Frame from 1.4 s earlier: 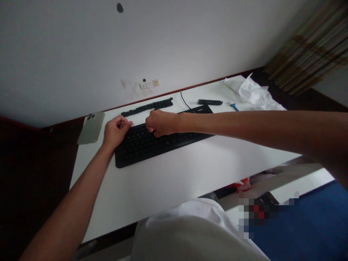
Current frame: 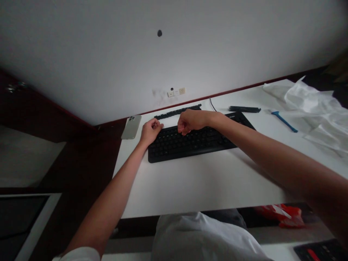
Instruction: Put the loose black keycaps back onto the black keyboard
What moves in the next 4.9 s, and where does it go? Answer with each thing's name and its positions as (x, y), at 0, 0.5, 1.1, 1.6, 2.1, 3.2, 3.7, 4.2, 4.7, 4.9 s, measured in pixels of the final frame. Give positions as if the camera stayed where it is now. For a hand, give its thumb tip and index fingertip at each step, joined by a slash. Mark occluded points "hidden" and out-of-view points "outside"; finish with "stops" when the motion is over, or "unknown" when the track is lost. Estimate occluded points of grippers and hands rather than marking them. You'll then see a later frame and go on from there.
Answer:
right hand: (184, 135)/(180, 133) (182, 133)/(180, 134) (184, 134)/(180, 136) (186, 132)/(181, 136) (184, 137)/(180, 135) (179, 134)/(176, 128) stops

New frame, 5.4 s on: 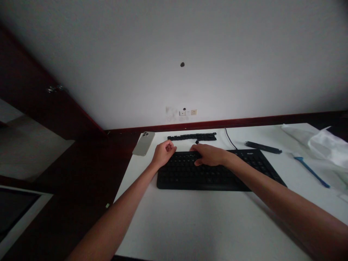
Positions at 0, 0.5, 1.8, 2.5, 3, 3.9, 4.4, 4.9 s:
black keycap: (197, 142) (200, 143) (196, 149) (196, 148) (196, 149) (199, 162) stops
right hand: (197, 163)/(191, 154) (196, 148)/(193, 145) (197, 148)/(194, 149) (199, 148)/(194, 149) (198, 150)/(192, 149) (204, 163)/(199, 163) (205, 160)/(200, 164) (203, 165)/(200, 163)

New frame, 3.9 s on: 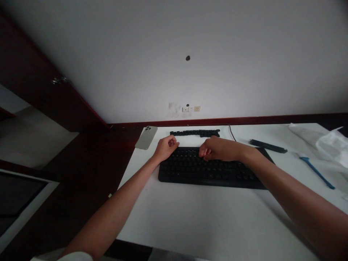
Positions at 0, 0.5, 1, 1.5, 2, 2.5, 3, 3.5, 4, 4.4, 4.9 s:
right hand: (206, 158)/(201, 158) (208, 156)/(202, 160) (205, 161)/(201, 159) (205, 160)/(202, 159) (204, 160)/(201, 151) (203, 159)/(200, 149) (204, 159)/(201, 151) (204, 158)/(202, 149) (204, 159)/(201, 149) (203, 150)/(201, 144) (209, 139)/(203, 134)

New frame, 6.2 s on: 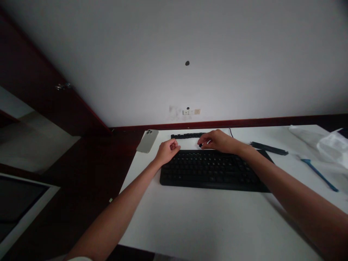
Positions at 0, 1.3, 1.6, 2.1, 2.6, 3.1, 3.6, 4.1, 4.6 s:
black keycap: (201, 146) (203, 152) (204, 154) (207, 161) (206, 161) (206, 161) (206, 161) (208, 162) (209, 163)
right hand: (202, 146)/(199, 145) (208, 154)/(199, 153) (209, 155)/(202, 155) (212, 162)/(206, 162) (211, 163)/(206, 163) (213, 163)/(205, 162) (212, 162)/(207, 163) (211, 163)/(205, 159) (210, 163)/(203, 152)

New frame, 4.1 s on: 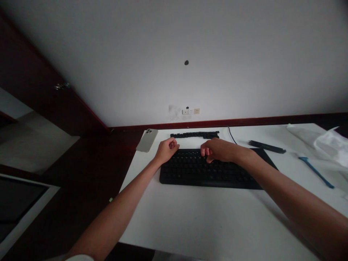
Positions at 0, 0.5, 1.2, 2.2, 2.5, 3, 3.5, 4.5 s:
black keycap: (204, 137) (204, 137) (204, 137) (204, 139) (204, 140) (205, 143) (208, 145) (204, 142)
right hand: (210, 161)/(204, 158) (209, 161)/(202, 151) (209, 160)/(203, 150) (209, 140)/(205, 138) (206, 140)/(203, 138) (208, 144)/(204, 143) (211, 145)/(203, 142) (203, 144)/(200, 141)

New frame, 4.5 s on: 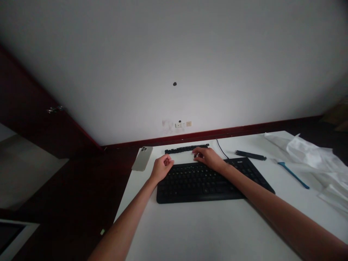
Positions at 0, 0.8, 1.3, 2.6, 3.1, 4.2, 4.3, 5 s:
black keycap: (196, 156) (198, 154) (198, 155) (206, 175) (207, 175) hidden hidden hidden
long black keycap puller tool: (251, 155) (251, 155) (251, 155) (251, 155) (251, 155) (239, 143) (234, 147) (215, 155)
right hand: (195, 158)/(193, 156) (199, 157)/(195, 156) (199, 157)/(195, 155) (207, 176)/(207, 176) (208, 176)/(206, 176) (235, 144)/(234, 138) (230, 143)/(229, 140) (207, 149)/(215, 158)

